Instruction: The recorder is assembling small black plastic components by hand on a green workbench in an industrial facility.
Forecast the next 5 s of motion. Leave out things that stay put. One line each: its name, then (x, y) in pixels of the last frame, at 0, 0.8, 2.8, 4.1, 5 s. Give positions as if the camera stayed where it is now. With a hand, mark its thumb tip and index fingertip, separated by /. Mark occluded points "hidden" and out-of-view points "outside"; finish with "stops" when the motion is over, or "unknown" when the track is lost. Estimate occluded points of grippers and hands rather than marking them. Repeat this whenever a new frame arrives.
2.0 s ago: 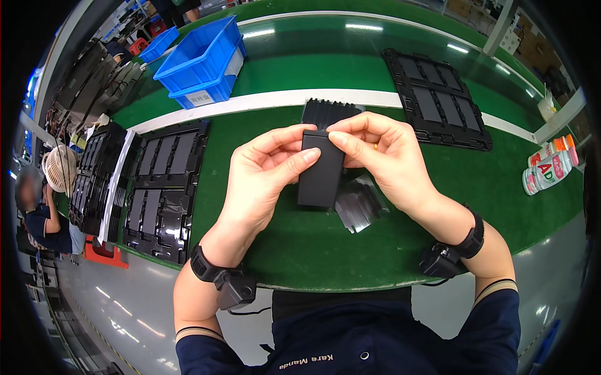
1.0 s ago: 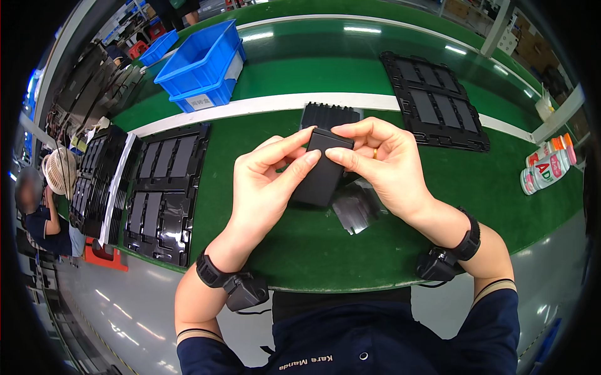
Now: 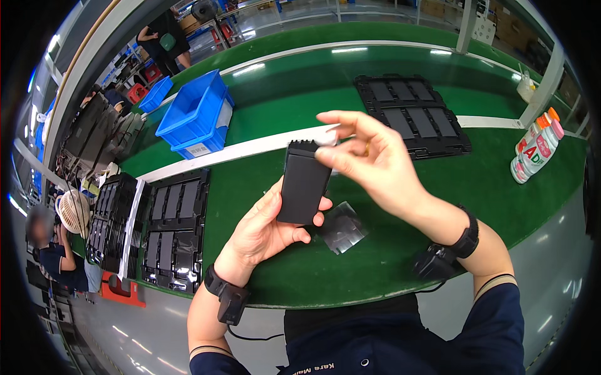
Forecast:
flat black rectangular battery: (303, 187) (300, 260) (302, 258) (303, 258) (303, 164)
clear film sheet with black tape strips: (341, 228) (339, 231) (338, 229) (339, 231) (352, 107)
left hand: (272, 190)/(308, 168) (301, 284)/(308, 257) (303, 283)/(310, 257) (303, 282)/(312, 255) (300, 196)/(299, 163)
right hand: (325, 155)/(322, 123) (370, 257)/(359, 246) (374, 256)/(356, 246) (375, 257)/(356, 247) (358, 117)/(337, 111)

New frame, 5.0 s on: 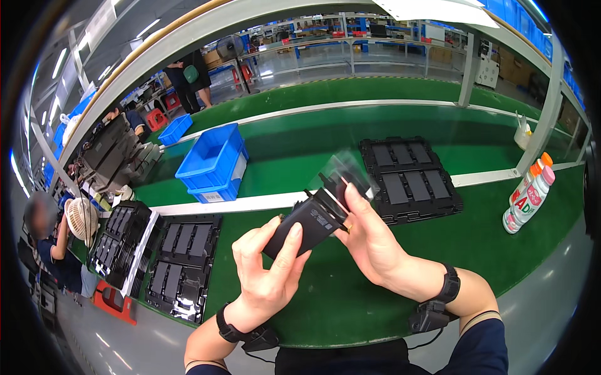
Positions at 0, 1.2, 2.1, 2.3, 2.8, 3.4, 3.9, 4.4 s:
flat black rectangular battery: (302, 228) (307, 265) (312, 261) (312, 262) (308, 258) (299, 245) (307, 256) (310, 256)
clear film sheet with black tape strips: (346, 182) (313, 219) (303, 220) (303, 222) (298, 217) (314, 222) (295, 213) (308, 216)
left hand: (299, 252)/(298, 228) (310, 259)/(307, 242) (306, 253)/(303, 241) (306, 250)/(303, 241) (299, 244)/(297, 237) (300, 248)/(298, 244) (296, 244)/(294, 234) (300, 246)/(300, 233)
right hand: (348, 194)/(335, 181) (323, 222)/(314, 236) (324, 217)/(321, 232) (321, 222)/(321, 236) (321, 230)/(319, 231) (310, 263)/(308, 232) (321, 240)/(324, 234) (316, 237)/(318, 240)

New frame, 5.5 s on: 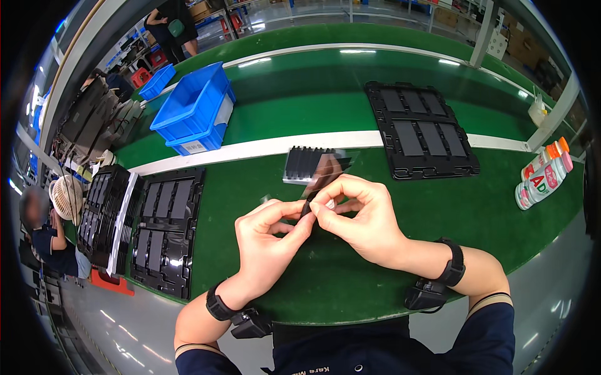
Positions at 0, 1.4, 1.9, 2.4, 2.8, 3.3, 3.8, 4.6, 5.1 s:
flat black rectangular battery: (302, 216) (317, 236) (313, 233) (287, 206) (269, 186) (294, 207) (293, 209) (297, 212) (297, 218)
clear film sheet with black tape strips: (328, 172) (353, 205) (348, 205) (367, 123) (315, 222) (321, 225) stops
left hand: (309, 217)/(310, 205) (315, 228)/(317, 206) (314, 225)/(317, 205) (284, 195)/(279, 172) (262, 180)/(246, 146) (292, 201)/(277, 171) (292, 203)/(278, 170) (291, 201)/(270, 164) (298, 204)/(277, 175)
right hand: (316, 210)/(317, 209) (340, 191)/(337, 186) (341, 195)/(339, 189) (392, 112)/(386, 108) (330, 226)/(321, 217) (326, 197)/(314, 177) (325, 202)/(298, 179) (326, 181)/(312, 187) (320, 196)/(312, 195)

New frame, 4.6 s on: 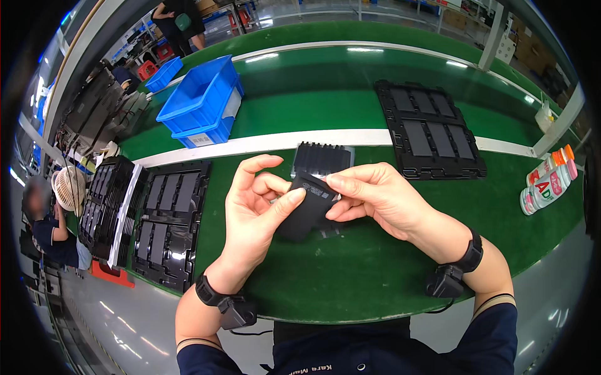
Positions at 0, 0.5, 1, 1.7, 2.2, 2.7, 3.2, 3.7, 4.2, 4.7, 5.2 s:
flat black rectangular battery: (305, 208) (305, 215) (313, 219) (295, 211) (301, 217) (293, 212) (307, 215) (297, 212) (293, 210) (293, 212) (298, 211)
left hand: (300, 197)/(279, 158) (306, 200)/(286, 170) (313, 203)/(294, 169) (292, 186)/(275, 159) (296, 193)/(279, 163) (288, 188)/(268, 161) (304, 198)/(285, 172) (291, 188)/(277, 168) (283, 184)/(280, 171) (288, 184)/(280, 169) (295, 191)/(275, 169)
right hand: (336, 178)/(321, 183) (329, 193)/(321, 191) (347, 160)/(331, 201) (333, 199)/(328, 182) (340, 192)/(338, 180) (346, 202)/(336, 193) (327, 194)/(321, 195) (328, 206)/(322, 179) (332, 197)/(320, 174) (336, 190)/(320, 179) (328, 192)/(317, 184)

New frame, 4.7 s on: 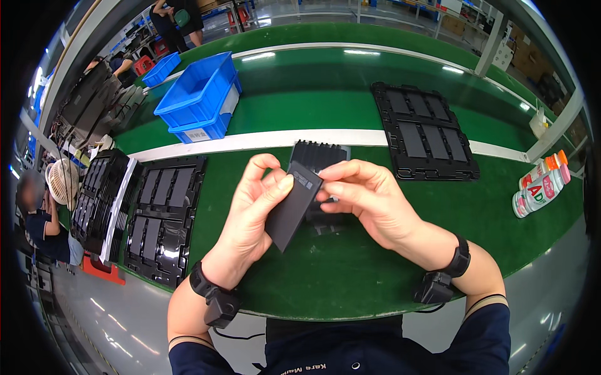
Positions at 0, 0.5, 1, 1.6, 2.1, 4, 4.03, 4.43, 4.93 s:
flat black rectangular battery: (292, 206) (296, 206) (307, 212) (303, 207) (303, 208) (307, 245) (307, 246) (310, 250) (309, 239)
left hand: (288, 179)/(279, 164) (294, 186)/(275, 164) (307, 193)/(293, 165) (303, 191)/(284, 159) (302, 191)/(284, 164) (321, 228)/(318, 172) (321, 228)/(318, 172) (324, 230)/(322, 177) (322, 222)/(313, 164)
right hand: (336, 186)/(320, 175) (327, 188)/(315, 180) (343, 152)/(328, 196) (321, 190)/(312, 173) (322, 189)/(310, 165) (329, 214)/(335, 209) (329, 213)/(334, 209) (331, 219)/(335, 208) (330, 202)/(338, 216)

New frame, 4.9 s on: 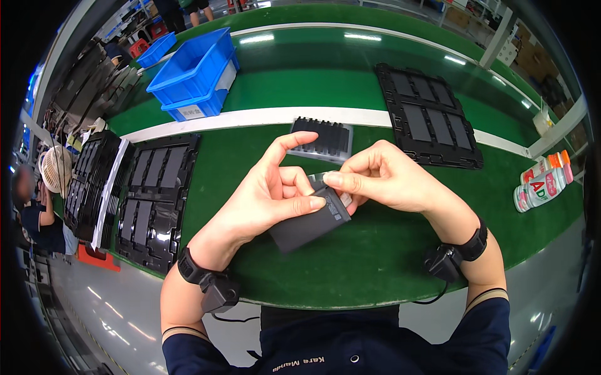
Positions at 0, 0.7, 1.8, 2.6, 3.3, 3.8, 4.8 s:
flat black rectangular battery: (308, 222) (300, 180) (309, 183) (307, 190) (308, 212) (312, 235) (308, 245)
left hand: (323, 204)/(313, 141) (305, 180)/(284, 121) (309, 182)/(321, 148) (314, 189)/(302, 127) (316, 193)/(296, 124) (326, 217)/(317, 141) (324, 228)/(328, 155)
right hand: (331, 182)/(339, 198) (330, 182)/(342, 183) (327, 183)/(341, 180) (323, 207)/(329, 206) (332, 168)/(321, 171) (339, 203)/(343, 198) (339, 216)/(341, 205)

